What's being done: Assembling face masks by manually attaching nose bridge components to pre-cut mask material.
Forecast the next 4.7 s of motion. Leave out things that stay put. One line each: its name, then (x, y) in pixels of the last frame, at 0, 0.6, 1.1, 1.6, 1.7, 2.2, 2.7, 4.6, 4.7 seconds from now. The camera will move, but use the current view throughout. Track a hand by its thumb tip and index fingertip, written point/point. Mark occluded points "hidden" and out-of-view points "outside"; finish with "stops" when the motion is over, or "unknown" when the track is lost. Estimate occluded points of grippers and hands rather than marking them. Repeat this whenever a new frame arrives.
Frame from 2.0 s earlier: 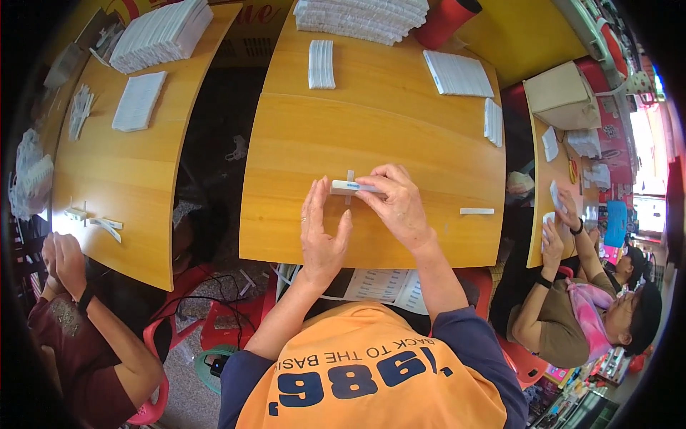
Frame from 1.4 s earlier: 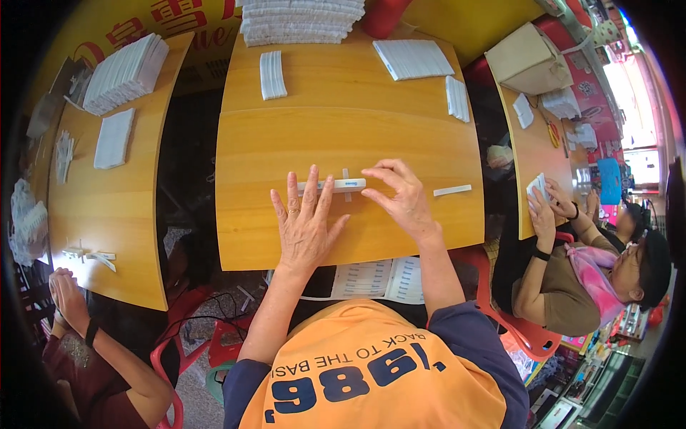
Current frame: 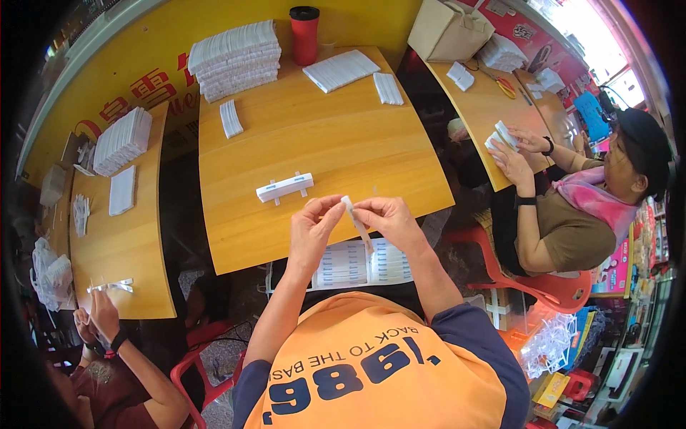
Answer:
white strip with blue print: (357, 223) (309, 187) (263, 193) (263, 194) (263, 193) (281, 184) (287, 185) hidden hidden
small stack of white strips: (285, 190) (285, 190) (285, 190) (285, 190) (285, 190) (285, 190) (285, 190) (326, 197) (326, 197)
left hand: (340, 203)/(341, 200) (279, 211)/(257, 198) (281, 211)/(252, 195) (281, 211)/(252, 194) unknown
right hand: (357, 208)/(352, 210) (315, 195)/(314, 184) (287, 192)/(285, 182) (288, 194)/(285, 184) (288, 194)/(285, 185) (308, 187)/(304, 166) (323, 177)/(323, 164) (377, 205)/(375, 196) (371, 207)/(369, 198)

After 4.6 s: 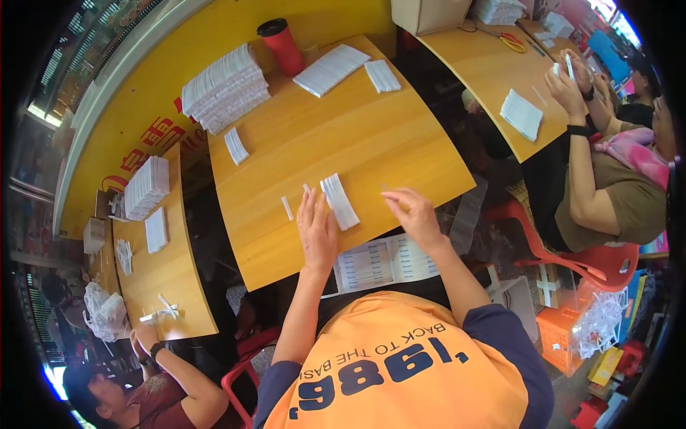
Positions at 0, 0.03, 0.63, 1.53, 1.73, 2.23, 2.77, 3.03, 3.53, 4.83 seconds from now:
small stack of white strips: (340, 202) (340, 202) (343, 201) (343, 199) (344, 199) (346, 196) (340, 194) (343, 195) (334, 233) (341, 238)
left hand: (329, 212)/(315, 190) (329, 213)/(318, 190) (336, 218)/(331, 200) (357, 228)/(351, 211) (356, 227)/(348, 210) (357, 226)/(349, 211) (335, 223)/(318, 204) (317, 223)/(305, 208) (314, 221)/(321, 209) (329, 226)/(330, 220)
right hand: (389, 202)/(386, 194) (383, 206)/(380, 196) (350, 215)/(342, 196) (349, 196)/(334, 181) (347, 194)/(332, 180) (349, 189)/(335, 172) (344, 204)/(342, 178) (346, 209)/(347, 181) (353, 227)/(336, 225) (353, 248)/(344, 234)

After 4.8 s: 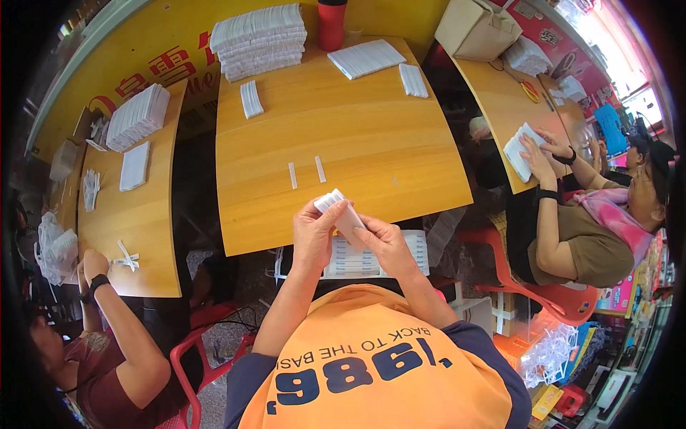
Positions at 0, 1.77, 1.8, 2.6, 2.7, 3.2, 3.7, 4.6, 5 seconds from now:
small stack of white strips: (344, 219) (337, 223) (337, 223) (345, 222) (345, 222) (344, 222) (340, 224) (372, 168) (355, 129)
left hand: (340, 203)/(339, 197) (321, 194)/(328, 192) (321, 194)/(327, 192) (345, 207)/(349, 203) (344, 206)/(349, 201) (342, 202)/(345, 199) (335, 205)/(341, 200) (286, 128)/(270, 112) (304, 126)/(286, 111)
right hand: (356, 230)/(347, 215) (352, 231)/(336, 232) (351, 231)/(336, 232) (355, 236)/(346, 242) (354, 242)/(345, 244) (361, 231)/(343, 240) (351, 237)/(336, 236) (373, 189)/(374, 164) (360, 145)/(357, 125)

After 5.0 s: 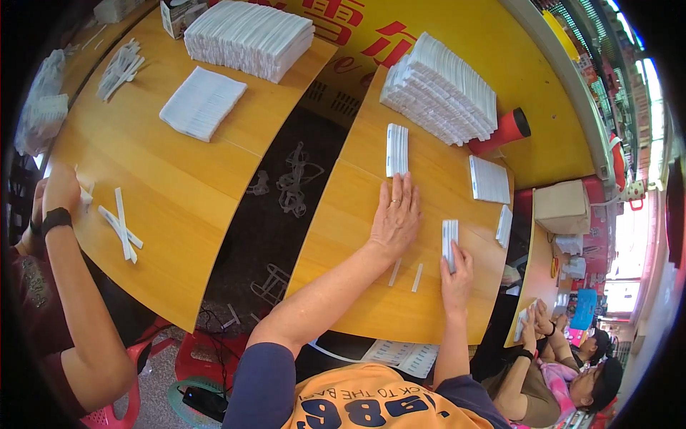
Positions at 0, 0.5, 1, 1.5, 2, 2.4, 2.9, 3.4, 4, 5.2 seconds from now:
small stack of white strips: (450, 245) (434, 173) (418, 153) (416, 151) (413, 151) (413, 152) (414, 157) (418, 158) (412, 156) hidden
left hand: (418, 213)/(413, 185) (396, 190)/(402, 170) (395, 167)/(392, 145) (397, 166)/(393, 143) (398, 165)/(394, 142) (400, 164)/(396, 142) (394, 161)/(395, 140) (395, 181)/(400, 147) (392, 181)/(399, 142) (371, 311)/(368, 311)
right hand: (444, 261)/(454, 243) (430, 189)/(439, 172) (411, 168)/(420, 152) (408, 165)/(417, 151) (407, 164)/(416, 149) (412, 164)/(417, 151) (419, 164)/(422, 152) (406, 186)/(415, 160) (410, 182)/(421, 159) (375, 342)/(380, 331)

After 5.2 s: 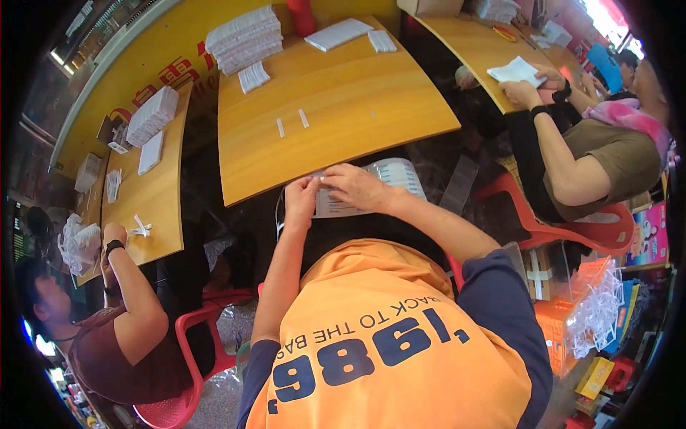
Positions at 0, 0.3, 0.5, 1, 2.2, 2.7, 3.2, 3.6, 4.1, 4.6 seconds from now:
white sheet of blue-printed labels: (364, 193) (360, 198) (359, 197) (363, 204) (357, 205) (355, 206) (355, 206) (355, 205) (356, 207) (366, 216)
thin white paper border loop: (280, 210) (280, 210) (280, 210) (280, 210) (280, 210) (274, 197) (274, 199) (278, 191) stops
right hand: (331, 195)/(323, 181) (335, 192)/(330, 177) (333, 194)/(327, 179) (335, 196)/(334, 183) (334, 192)/(336, 189) (334, 191)/(333, 185) (333, 192)/(331, 182) (334, 195)/(334, 189) (327, 194)/(332, 183) (329, 225)/(338, 213)

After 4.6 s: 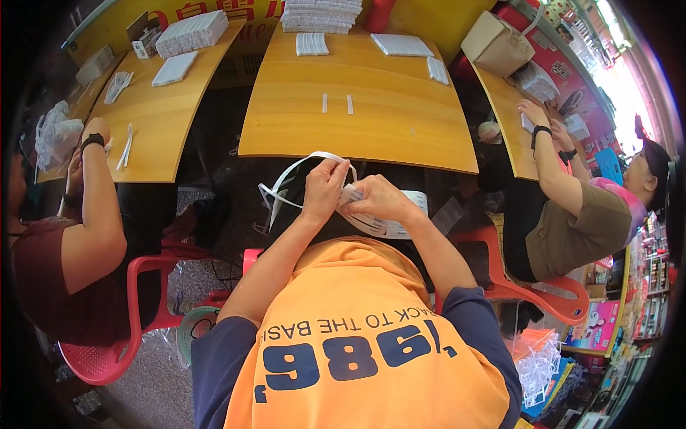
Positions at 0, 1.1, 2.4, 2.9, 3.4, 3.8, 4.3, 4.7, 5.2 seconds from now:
white sheet of blue-printed labels: (379, 219) (411, 207) (371, 215) stops
thin white paper border loop: (303, 160) (385, 169) (397, 85) stops
left hand: (346, 163)/(345, 167) (331, 157)/(330, 166) (330, 185)/(334, 191) (331, 174)/(339, 181) (334, 176)/(339, 179) (335, 175)/(338, 180) stops
right hand: (342, 214)/(351, 206) (468, 153)/(461, 161) (357, 191)/(352, 185) (347, 195)/(348, 183) (346, 193)/(348, 180) (346, 189)/(351, 185) (347, 193)/(351, 176) (344, 198)/(351, 184) (343, 203)/(348, 199)

